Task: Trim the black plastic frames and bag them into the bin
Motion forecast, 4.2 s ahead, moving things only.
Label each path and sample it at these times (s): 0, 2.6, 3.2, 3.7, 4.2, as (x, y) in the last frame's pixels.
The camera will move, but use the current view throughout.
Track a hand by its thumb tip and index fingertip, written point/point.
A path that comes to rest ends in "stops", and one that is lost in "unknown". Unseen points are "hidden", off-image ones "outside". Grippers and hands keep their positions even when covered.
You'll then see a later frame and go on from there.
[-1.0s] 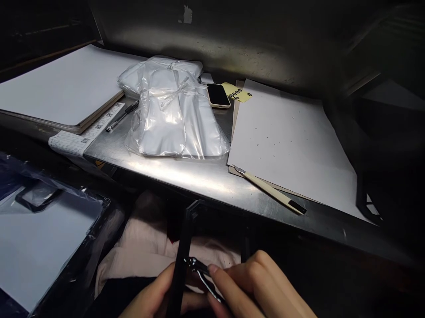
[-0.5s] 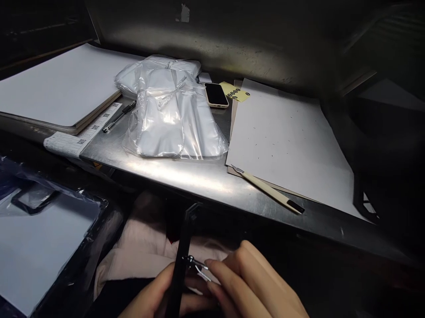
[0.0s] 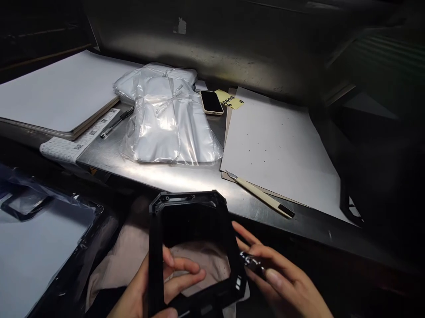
black plastic frame: hidden (183, 260) (186, 259) (190, 257) (195, 257)
metal nail clippers: (254, 264) (214, 282) (203, 263) (198, 310) (243, 266)
right hand: (261, 265)/(244, 252) (230, 293)/(222, 275) (213, 278)/(209, 260) (221, 306)/(211, 296) (263, 264)/(242, 255)

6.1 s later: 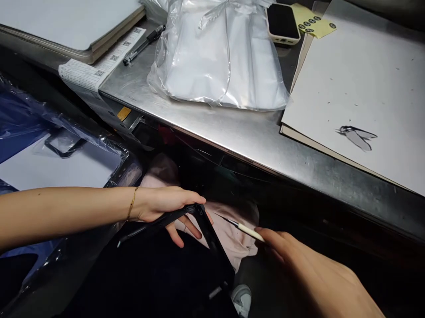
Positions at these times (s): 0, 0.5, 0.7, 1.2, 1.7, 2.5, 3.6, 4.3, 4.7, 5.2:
black plastic frame: (183, 243) (187, 249) (188, 249) (187, 251) (189, 252) (189, 248) stops
cream-handled craft knife: (256, 235) (231, 234) (231, 233) (229, 239) (231, 245) (235, 240) (234, 238) (233, 236) (231, 237) (236, 240)
left hand: (208, 201)/(210, 220) (213, 204)/(215, 222) (214, 205)/(215, 220) (213, 206)/(215, 224) (217, 209)/(219, 230) (217, 203)/(219, 221) (216, 202)/(216, 223) (216, 203)/(216, 221) (218, 203)/(220, 223) (220, 203)/(220, 221)
right hand: (269, 267)/(243, 231) (264, 257)/(228, 223) (264, 254)/(227, 222) (267, 271)/(228, 230) (268, 279)/(232, 237) (267, 265)/(236, 232) (279, 266)/(238, 229) (271, 263)/(232, 226) (272, 268)/(232, 227) (275, 265)/(237, 228)

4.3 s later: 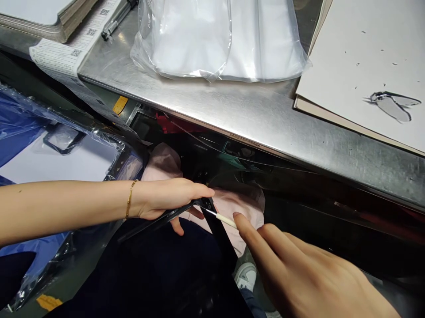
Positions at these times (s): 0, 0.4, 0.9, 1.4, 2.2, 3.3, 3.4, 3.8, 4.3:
right hand: (280, 254)/(236, 216) (282, 260)/(236, 217) (285, 257)/(242, 219) (283, 258)/(239, 219) (281, 264)/(237, 219) (288, 263)/(239, 219) (287, 265)/(240, 219) (285, 268)/(237, 221) (241, 222)/(232, 217)

